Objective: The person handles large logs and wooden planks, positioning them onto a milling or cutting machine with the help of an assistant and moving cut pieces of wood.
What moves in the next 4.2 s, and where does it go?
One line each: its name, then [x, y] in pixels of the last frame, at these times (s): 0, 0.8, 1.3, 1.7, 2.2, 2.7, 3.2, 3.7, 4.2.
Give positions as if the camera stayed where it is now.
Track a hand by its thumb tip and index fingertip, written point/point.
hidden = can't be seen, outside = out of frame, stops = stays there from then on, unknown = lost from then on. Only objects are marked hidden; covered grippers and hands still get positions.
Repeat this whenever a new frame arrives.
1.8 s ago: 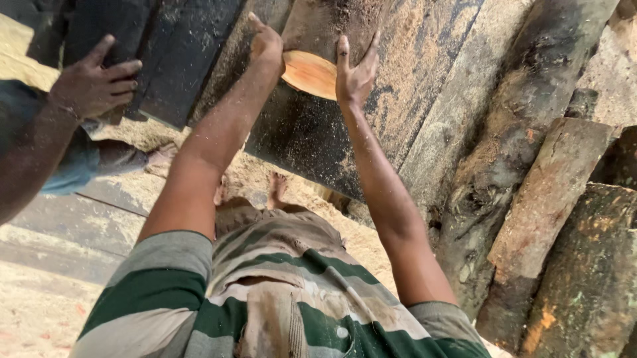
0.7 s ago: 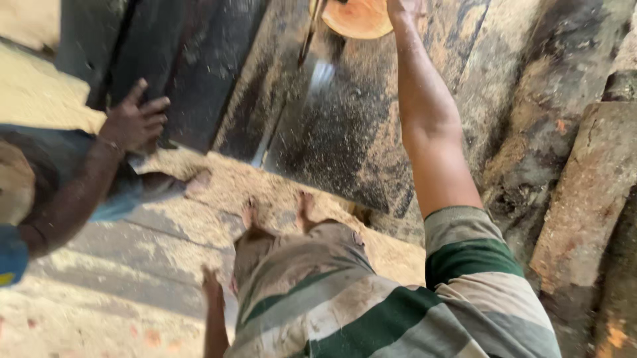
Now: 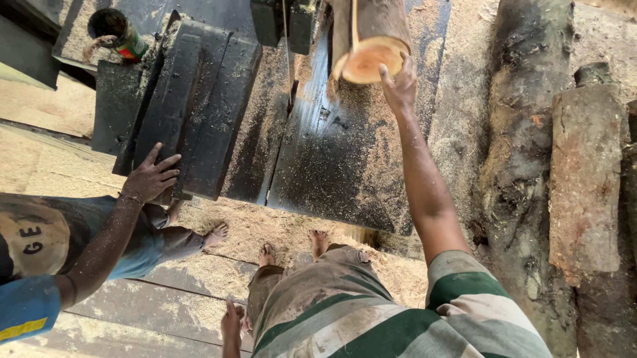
wide half-log slab with orange sawn face: [380, 38] [435, 190] [466, 225] stops
knotted half-log with gray bark: [341, 35] [382, 197] [335, 270] [313, 286] [322, 330] outside [259, 357] [269, 319] [292, 272]
left hand: [226, 292]/[243, 301] [351, 263]/[347, 270] outside/[303, 354] outside/[279, 354] outside outside outside outside outside/[247, 352]
right hand: [381, 68]/[405, 51] [418, 280]/[464, 264] outside outside outside outside outside outside outside/[305, 338]

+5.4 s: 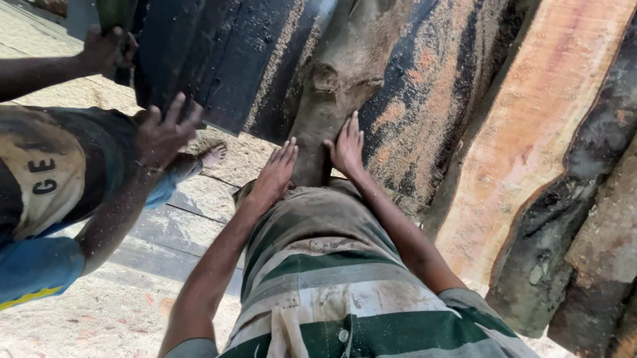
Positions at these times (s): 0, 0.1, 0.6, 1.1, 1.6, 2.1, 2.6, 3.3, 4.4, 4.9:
knotted half-log with gray bark: [340, 80] [345, 74] [355, 66] [364, 23] [332, 100] [307, 195] [256, 246] [230, 231] [266, 136] [259, 97]
left hand: [283, 179]/[295, 146] [281, 162]/[301, 133] [322, 99]/[319, 74] [237, 226]/[229, 219] [189, 286]/[184, 283] [238, 267]/[236, 255] [195, 334]/[194, 328] [180, 332]/[181, 325] [205, 248]/[192, 220] [198, 190]/[208, 170]
right hand: [325, 141]/[351, 118] [332, 131]/[358, 107] [358, 106]/[361, 84] [384, 45]/[390, 14] [391, 137]/[423, 126] [269, 252]/[296, 234] [257, 261]/[285, 248] [218, 243]/[263, 222] [266, 151]/[307, 134] [518, 199]/[530, 199]

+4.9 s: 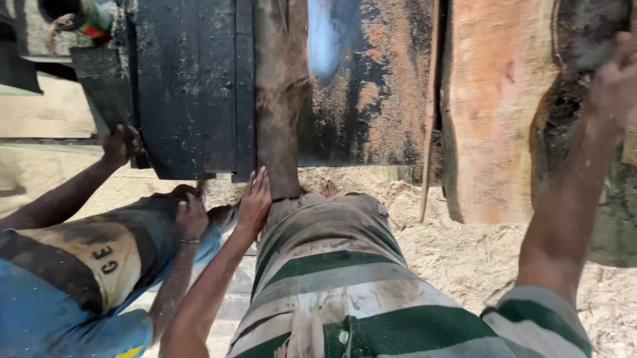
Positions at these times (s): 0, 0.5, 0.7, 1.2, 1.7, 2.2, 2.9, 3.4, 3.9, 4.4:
knotted half-log with gray bark: [281, 94] [274, 59] [270, 41] hidden hidden hidden hidden hidden hidden hidden
thin dark bark-covered strip: hidden hidden hidden [306, 77] [315, 71] [309, 97] [302, 207] [292, 184] [255, 131] [272, 150]
left hand: [263, 198]/[264, 176] [257, 107]/[257, 97] [254, 84]/[255, 71] [287, 207]/[286, 199] [294, 184]/[292, 181] [274, 239]/[275, 237] [290, 312]/[294, 317] [280, 274]/[283, 275] [240, 207]/[243, 215] [288, 243]/[288, 242]
right hand: [611, 52]/[630, 46] [443, 144]/[466, 121] [414, 170]/[433, 149] [358, 158]/[372, 134] [316, 151]/[317, 129] [289, 182]/[307, 159] [288, 219]/[314, 192] [283, 193]/[306, 171] [256, 122]/[276, 102] [284, 152]/[293, 129]

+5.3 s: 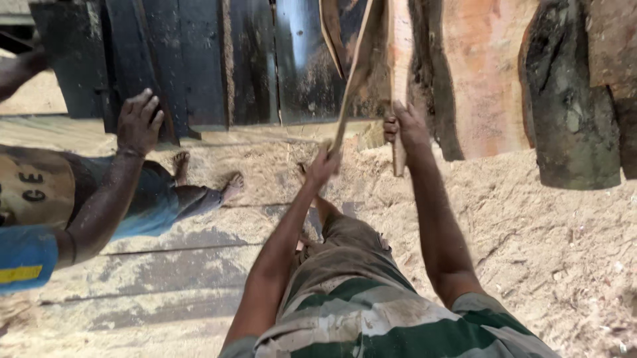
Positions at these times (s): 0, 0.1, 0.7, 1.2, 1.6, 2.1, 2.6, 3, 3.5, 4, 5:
long pale tapered wood strip: [400, 75] [391, 74] [287, 111] [260, 98] [251, 89] [256, 159] [299, 117] [309, 81] [309, 47] [315, 50] [334, 177]
thin dark bark-covered strip: [354, 75] [371, 63] [371, 63] [371, 63] [371, 63] [371, 63] [371, 63] [371, 63] [371, 63] [371, 63] hidden
short pale wood strip: hidden hidden hidden hidden hidden hidden [382, 46] [359, 41] [361, 42] [355, 60] [334, 162]
left hand: [337, 150]/[330, 143] [339, 142]/[332, 135] [275, 206]/[276, 206] [242, 189]/[237, 188] [240, 152]/[237, 156] [265, 248]/[255, 256] [281, 213]/[276, 220] [299, 160]/[292, 157] [315, 109]/[303, 100] [327, 93]/[312, 71] [319, 305]/[315, 245]
right hand: [394, 107]/[383, 107] [382, 115]/[373, 115] [282, 168]/[292, 152] [249, 113]/[261, 95] [247, 71]/[251, 59] [328, 94]/[355, 72] [374, 65]/[376, 67] [379, 31]/[387, 27] [358, 60]/[373, 51] [351, 103]/[367, 89] [324, 252]/[315, 250]

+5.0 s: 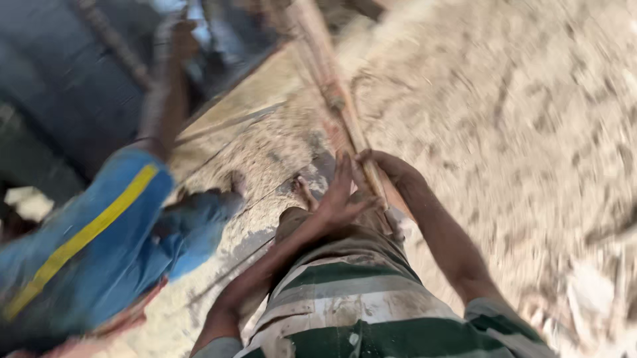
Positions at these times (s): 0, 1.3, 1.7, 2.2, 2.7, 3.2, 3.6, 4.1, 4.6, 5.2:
left hand: [374, 199]/[342, 152] [301, 188]/[295, 176] [331, 118]/[323, 111] outside outside outside outside outside [327, 16]/[351, 34] [291, 24]/[303, 38]
right hand: [357, 158]/[350, 165] [413, 207]/[413, 206] [480, 55]/[477, 55] outside outside outside outside outside outside outside

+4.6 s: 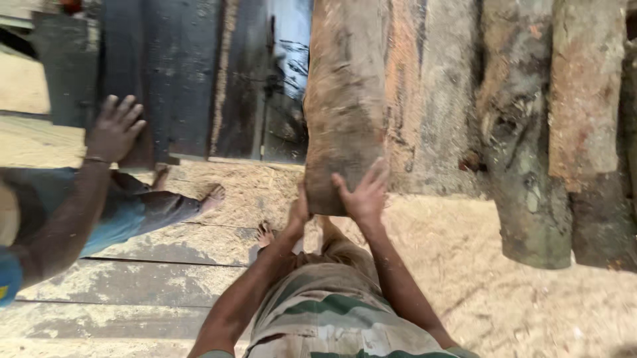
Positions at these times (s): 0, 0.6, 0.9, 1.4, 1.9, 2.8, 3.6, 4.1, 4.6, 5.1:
wide half-log slab with orange sawn face: [346, 99] [322, 101] [324, 103] [306, 110] [309, 183] [271, 253] [266, 247] [268, 246] [267, 245] [272, 238]
left hand: [306, 182]/[320, 199] [271, 175]/[281, 176] [272, 163]/[296, 167] [245, 163]/[279, 166] [252, 259]/[278, 256] [215, 351]/[248, 349] [206, 343]/[233, 335] [211, 342]/[227, 327] [213, 334]/[234, 322] [217, 326]/[236, 316]
right hand: [341, 177]/[389, 161] [367, 167]/[358, 179] [367, 161]/[345, 165] [344, 170]/[320, 174] [348, 259]/[323, 257] [316, 341]/[300, 339] [307, 337]/[298, 329] [300, 343]/[298, 334] [300, 338]/[295, 329] [307, 329]/[301, 319]

